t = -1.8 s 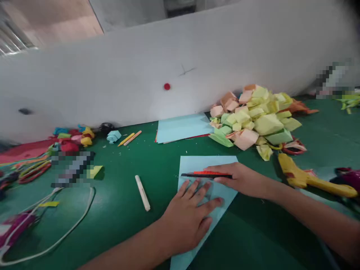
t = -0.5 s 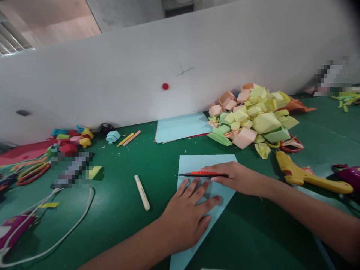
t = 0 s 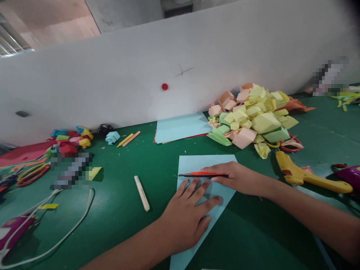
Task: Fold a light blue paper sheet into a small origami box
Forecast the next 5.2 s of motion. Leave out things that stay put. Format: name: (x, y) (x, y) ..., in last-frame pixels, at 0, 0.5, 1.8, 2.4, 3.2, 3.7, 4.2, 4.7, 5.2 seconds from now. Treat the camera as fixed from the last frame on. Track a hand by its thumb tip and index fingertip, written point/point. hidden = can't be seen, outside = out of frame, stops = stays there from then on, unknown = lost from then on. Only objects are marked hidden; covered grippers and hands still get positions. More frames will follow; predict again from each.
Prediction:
red and black utility knife: (204, 175) (204, 174) (206, 175) (207, 174) (209, 174) (211, 173) stops
left hand: (210, 218)/(221, 199) (208, 216)/(221, 200) (182, 193)/(185, 182) stops
right hand: (212, 179)/(198, 172) (212, 178)/(198, 171) (214, 179)/(201, 170) (215, 177)/(203, 169) (216, 177)/(205, 169) (218, 176)/(207, 169) (219, 176)/(208, 169) stops

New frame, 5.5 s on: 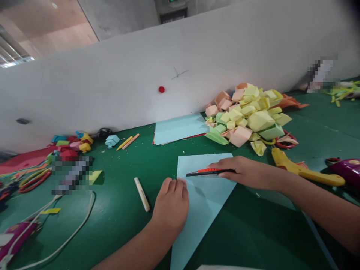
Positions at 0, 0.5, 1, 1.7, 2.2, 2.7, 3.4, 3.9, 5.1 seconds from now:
red and black utility knife: (211, 172) (212, 172) (212, 171) (214, 171) (216, 171) (217, 171) (218, 170) (221, 169) (225, 168)
right hand: (219, 175)/(208, 168) (219, 175)/(209, 168) (220, 175)/(209, 168) (222, 174)/(211, 167) (224, 174)/(212, 166) (225, 173)/(213, 166) (227, 172)/(215, 167) (230, 171)/(217, 165) (232, 170)/(221, 164)

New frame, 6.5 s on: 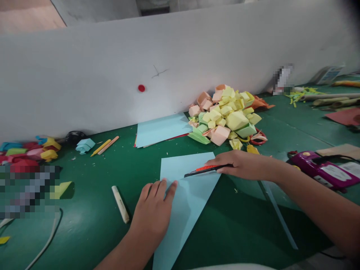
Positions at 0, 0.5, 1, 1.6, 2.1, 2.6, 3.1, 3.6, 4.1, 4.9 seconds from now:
red and black utility knife: (209, 170) (211, 169) (213, 168) (215, 168) (217, 169) (218, 168) (220, 168) (224, 169) (225, 169) (230, 167)
left hand: (161, 200)/(175, 184) (159, 201)/(175, 184) (159, 199)/(175, 184) (160, 200)/(175, 184) (159, 199)/(174, 183) (161, 199)/(175, 183) (161, 197)/(175, 183) (207, 208)/(207, 189) (203, 205)/(208, 189) (200, 205)/(207, 189)
right hand: (217, 170)/(204, 167) (219, 170)/(207, 165) (221, 170)/(209, 164) (223, 170)/(211, 165) (225, 171)/(213, 165) (226, 170)/(214, 165) (228, 170)/(216, 166) (231, 171)/(218, 167) (233, 171)/(220, 165) (240, 171)/(225, 164)

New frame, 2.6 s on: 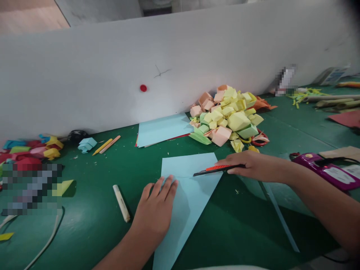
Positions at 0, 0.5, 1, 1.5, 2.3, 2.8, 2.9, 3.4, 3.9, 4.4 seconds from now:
red and black utility knife: (219, 169) (222, 169) (225, 170) (226, 169) (232, 167) (239, 166) (241, 166) (248, 166) (254, 165) (267, 162)
left hand: (162, 199)/(176, 183) (162, 197)/(176, 183) (208, 208)/(208, 189) (204, 205)/(209, 189) (201, 205)/(208, 189) stops
right hand: (227, 171)/(215, 166) (229, 171)/(217, 166) (232, 172)/(220, 167) (235, 172)/(221, 166) (241, 172)/(226, 165) (249, 170)/(232, 163) (251, 170)/(234, 163) (258, 169)/(241, 163) (263, 170)/(245, 163) (276, 164)/(259, 160)

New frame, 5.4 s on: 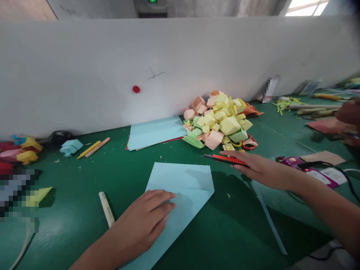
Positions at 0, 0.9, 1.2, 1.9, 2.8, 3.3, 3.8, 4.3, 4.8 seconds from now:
red and black utility knife: (227, 159) (208, 162) (214, 162) stops
folded light blue paper sheet: (172, 206) (169, 211) (169, 210) (169, 208) (169, 212) (171, 211) (170, 213) stops
left hand: (162, 213)/(176, 207) (157, 208)/(171, 200) (158, 209)/(172, 204) (157, 209)/(172, 203) (154, 216)/(167, 209) (170, 225)/(176, 196) (163, 226)/(173, 197) stops
right hand: (234, 166)/(221, 152) (210, 167)/(201, 161) (190, 183)/(190, 185) (191, 151)/(182, 147) (187, 188)/(173, 181) (193, 197)/(181, 181) (191, 205)/(177, 187) (191, 210)/(178, 188) (192, 210)/(177, 186)

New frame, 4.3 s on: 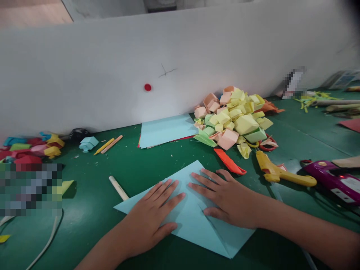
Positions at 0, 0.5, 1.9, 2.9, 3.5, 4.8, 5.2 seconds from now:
folded light blue paper sheet: (182, 214) (181, 212) (178, 210) (177, 209) hidden (176, 209) (175, 209)
right hand: (204, 211)/(190, 187) (205, 211)/(190, 186) (207, 211)/(191, 185) (208, 212)/(192, 185) (209, 209)/(194, 183) (213, 213)/(196, 184) (213, 211)/(197, 183)

